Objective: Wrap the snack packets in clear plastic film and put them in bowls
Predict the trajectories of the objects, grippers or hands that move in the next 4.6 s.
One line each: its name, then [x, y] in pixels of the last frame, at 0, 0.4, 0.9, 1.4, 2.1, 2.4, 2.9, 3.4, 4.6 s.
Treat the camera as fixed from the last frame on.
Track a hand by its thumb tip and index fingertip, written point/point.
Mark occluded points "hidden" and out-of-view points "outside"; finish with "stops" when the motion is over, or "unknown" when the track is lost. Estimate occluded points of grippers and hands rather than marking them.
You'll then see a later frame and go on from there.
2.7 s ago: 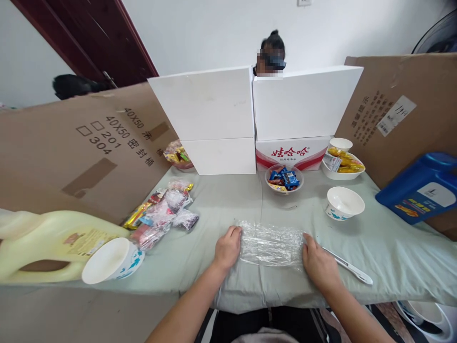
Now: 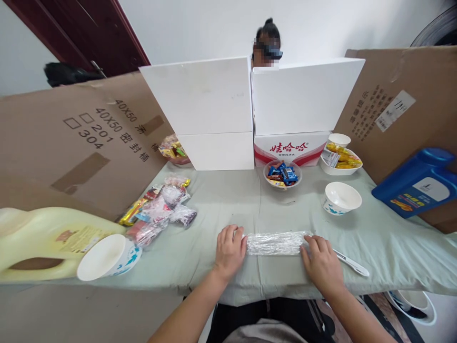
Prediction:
clear plastic film sheet: [275, 244] [276, 241] [273, 252] [277, 264] [276, 253] [280, 252] [282, 257] [283, 260] [275, 256]
left hand: [244, 236]/[246, 231] [255, 249]/[259, 238] [247, 231]/[251, 221] [277, 281]/[287, 272] [272, 269]/[277, 266] [276, 260]/[277, 258] [275, 259]/[281, 252] [278, 273]/[285, 250] [263, 255]/[268, 250]
right hand: [302, 245]/[303, 238] [269, 261]/[270, 236] [309, 290]/[295, 273] [297, 289]/[291, 293] [276, 236]/[274, 227] [293, 229]/[291, 222] [297, 301]/[281, 282] [285, 286]/[279, 287] [270, 271]/[269, 240]

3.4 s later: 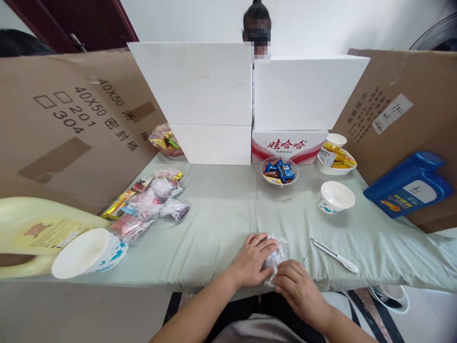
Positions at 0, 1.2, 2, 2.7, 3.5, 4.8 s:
clear plastic film sheet: [277, 257] [269, 253] [308, 238] hidden hidden hidden
clear plastic film sheet: [174, 210] [174, 210] [174, 210] [174, 210] [177, 209] [262, 233]
dark brown snack packet: [176, 212] [176, 212] [176, 212] [176, 212] [180, 211] [261, 239]
left hand: [272, 270]/[280, 247] [257, 251]/[263, 247] [262, 249]/[265, 250] [261, 249]/[265, 251] [178, 222]/[179, 205] [252, 246]/[253, 239]
right hand: [279, 283]/[273, 284] [263, 268]/[264, 237] [315, 244]/[304, 237] [320, 207]/[325, 197] [279, 264]/[278, 250] [282, 241]/[274, 234]

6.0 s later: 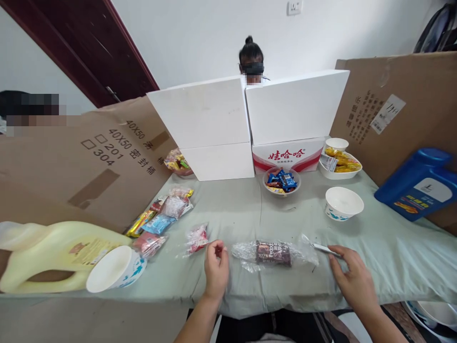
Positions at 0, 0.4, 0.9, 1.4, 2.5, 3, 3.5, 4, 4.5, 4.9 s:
clear plastic film sheet: [275, 253] [272, 251] [273, 242] [277, 240] [275, 254] [272, 252] [276, 270] [271, 267] [271, 261] [269, 265]
dark brown snack packet: [273, 253] [274, 252] [273, 252] [274, 253] [279, 200] [275, 186] [281, 179] stops
left hand: [226, 249]/[225, 246] [266, 274]/[268, 272] [256, 250]/[263, 247] [256, 245]/[261, 236] [260, 269]/[260, 248] [259, 268]/[260, 248] [257, 301]/[256, 275] [229, 291]/[234, 296] [239, 261]/[232, 243] [232, 276]/[231, 251]
right hand: [329, 257]/[327, 250] [292, 264]/[285, 256] [290, 257]/[288, 254] [294, 247]/[288, 244] [283, 204]/[276, 192] [274, 197]/[273, 187] [309, 300]/[299, 301] [315, 285]/[305, 285] [307, 258]/[305, 247] [306, 260]/[304, 247]

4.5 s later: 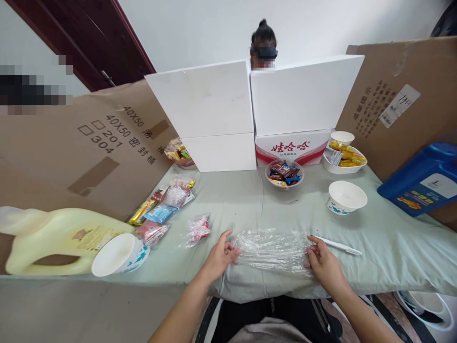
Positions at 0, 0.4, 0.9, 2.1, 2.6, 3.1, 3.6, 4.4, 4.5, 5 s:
left hand: [241, 249]/[234, 232] [234, 263]/[233, 240] [242, 238]/[242, 238] [264, 256]/[261, 232] [244, 234]/[246, 234] [244, 234]/[244, 238] [260, 243]/[260, 243] [241, 278]/[244, 261] [239, 282]/[243, 270] [236, 247]/[240, 248]
right hand: [307, 248]/[306, 239] [306, 250]/[305, 238] [308, 254]/[301, 241] [293, 223]/[287, 219] [292, 225]/[287, 220] [297, 228]/[292, 222] [291, 226]/[290, 222] [301, 279]/[291, 254] [310, 282]/[298, 264] [314, 255]/[309, 254]

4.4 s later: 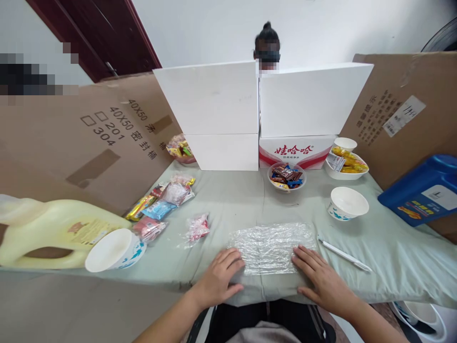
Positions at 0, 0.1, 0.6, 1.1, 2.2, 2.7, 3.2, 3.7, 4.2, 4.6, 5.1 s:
clear plastic film sheet: [271, 248] [272, 252] [275, 253] [275, 250] [278, 259] [279, 257] [257, 246] [247, 249] [242, 246] [257, 250] [264, 255]
left hand: [239, 280]/[243, 262] [237, 285]/[242, 272] [236, 248]/[239, 250] [239, 239]/[242, 240] [254, 257]/[254, 250] [281, 282]/[287, 276] [281, 303]/[279, 271] [270, 290]/[277, 274] [248, 267]/[253, 260] [244, 252]/[247, 252] [258, 249]/[262, 242]
right hand: [300, 284]/[290, 258] [309, 287]/[297, 269] [314, 260]/[309, 259] [308, 245]/[308, 245] [319, 291]/[310, 267] [323, 313]/[314, 310] [264, 233]/[260, 236] [246, 237]/[246, 239] [243, 235]/[246, 237] [265, 225]/[267, 225] [274, 264]/[268, 247]

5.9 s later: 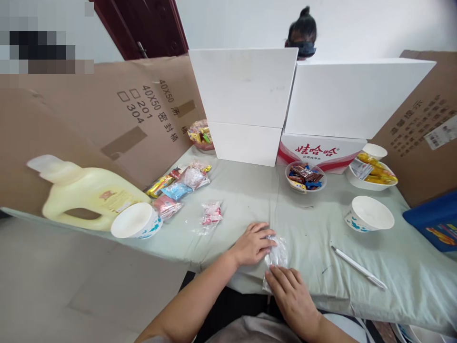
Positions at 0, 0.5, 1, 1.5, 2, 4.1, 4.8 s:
clear plastic film sheet: [276, 255] [276, 249] [273, 249] [265, 249] [284, 279] hidden hidden
left hand: [269, 249]/[277, 245] [269, 253]/[278, 245] [269, 249]/[271, 245] [257, 239]/[265, 235] [258, 236]/[264, 237] unknown
right hand: [276, 285]/[265, 270] [278, 258]/[273, 257] [278, 243]/[278, 236] [262, 268]/[265, 240] [295, 278]/[281, 264] [362, 210]/[365, 204] [315, 263]/[311, 244]

